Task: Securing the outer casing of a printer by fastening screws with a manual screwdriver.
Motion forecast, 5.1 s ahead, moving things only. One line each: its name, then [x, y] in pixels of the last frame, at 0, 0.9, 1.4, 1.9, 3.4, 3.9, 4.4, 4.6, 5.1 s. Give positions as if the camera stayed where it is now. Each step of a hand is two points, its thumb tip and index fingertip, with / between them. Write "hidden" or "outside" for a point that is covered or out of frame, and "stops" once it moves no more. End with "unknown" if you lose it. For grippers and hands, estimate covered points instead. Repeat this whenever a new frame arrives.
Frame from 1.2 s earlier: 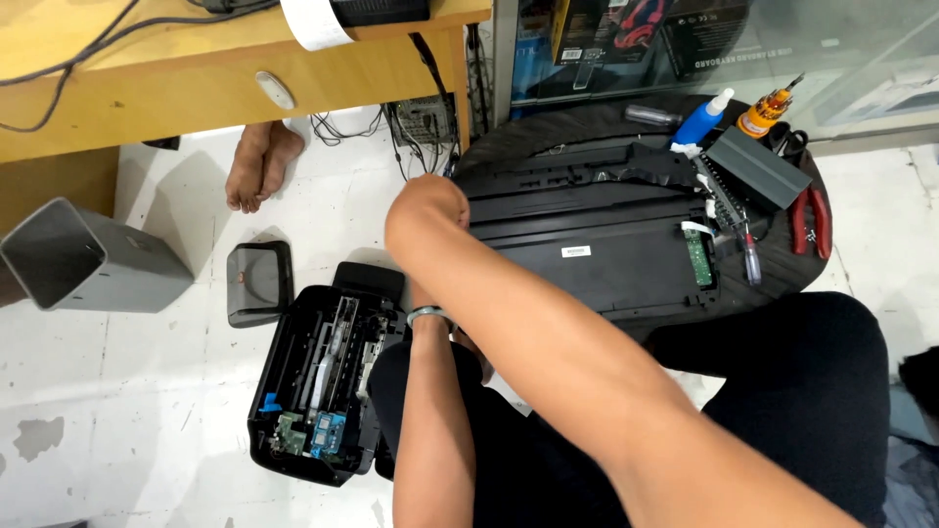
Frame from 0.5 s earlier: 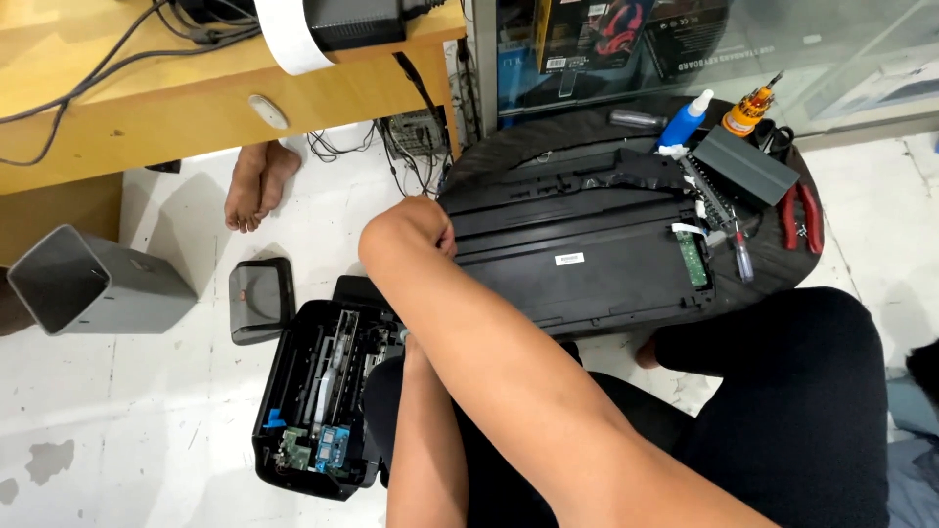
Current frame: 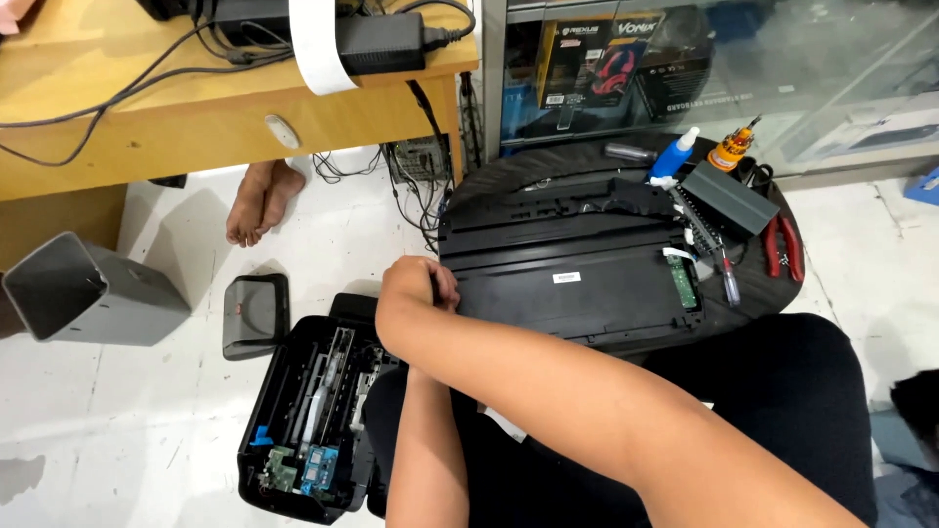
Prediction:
black-handled screwdriver: hidden [556, 336] [765, 248] [877, 219] [835, 232] [685, 252] [656, 275] [647, 282] [631, 285]
small metal screw: hidden hidden hidden hidden hidden [675, 296] [609, 266] [568, 250] [570, 257]
left hand: [427, 293]/[451, 291] [453, 285]/[435, 283] [450, 287]/[427, 286] [435, 288]/[420, 286] [507, 266]/[501, 247] [680, 296]/[690, 281] [606, 268]/[609, 268] [566, 250]/[567, 247] [564, 253]/[567, 250]
right hand: [443, 313]/[438, 309] [576, 349]/[585, 357] [770, 280]/[768, 272] [836, 238]/[850, 246] [778, 257]/[792, 252] [662, 302]/[666, 291] [659, 301]/[662, 277] [655, 301]/[652, 277] [642, 305]/[636, 284]

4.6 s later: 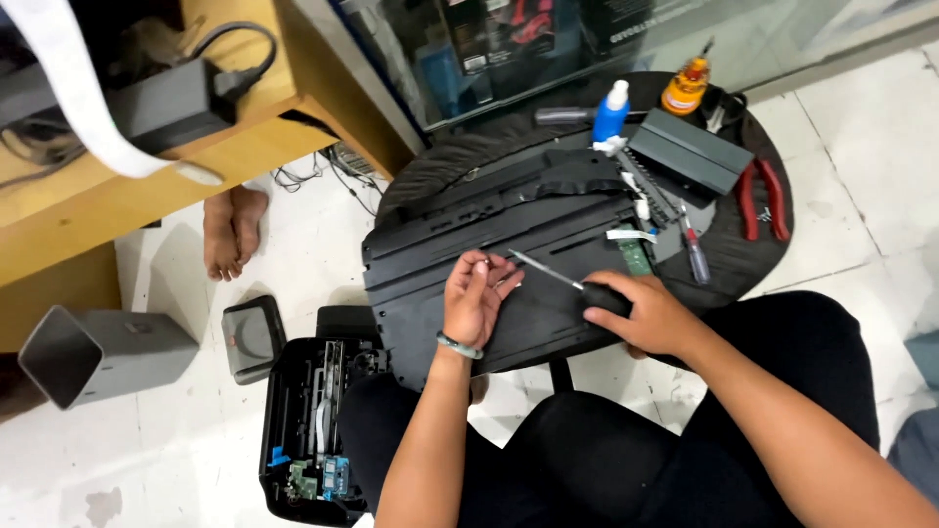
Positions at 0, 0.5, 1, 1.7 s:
black-handled screwdriver: [577, 286] [558, 293] stops
right hand: [585, 309]/[582, 278] [571, 316]/[564, 290] [572, 313]/[565, 287] [577, 318]/[572, 287]

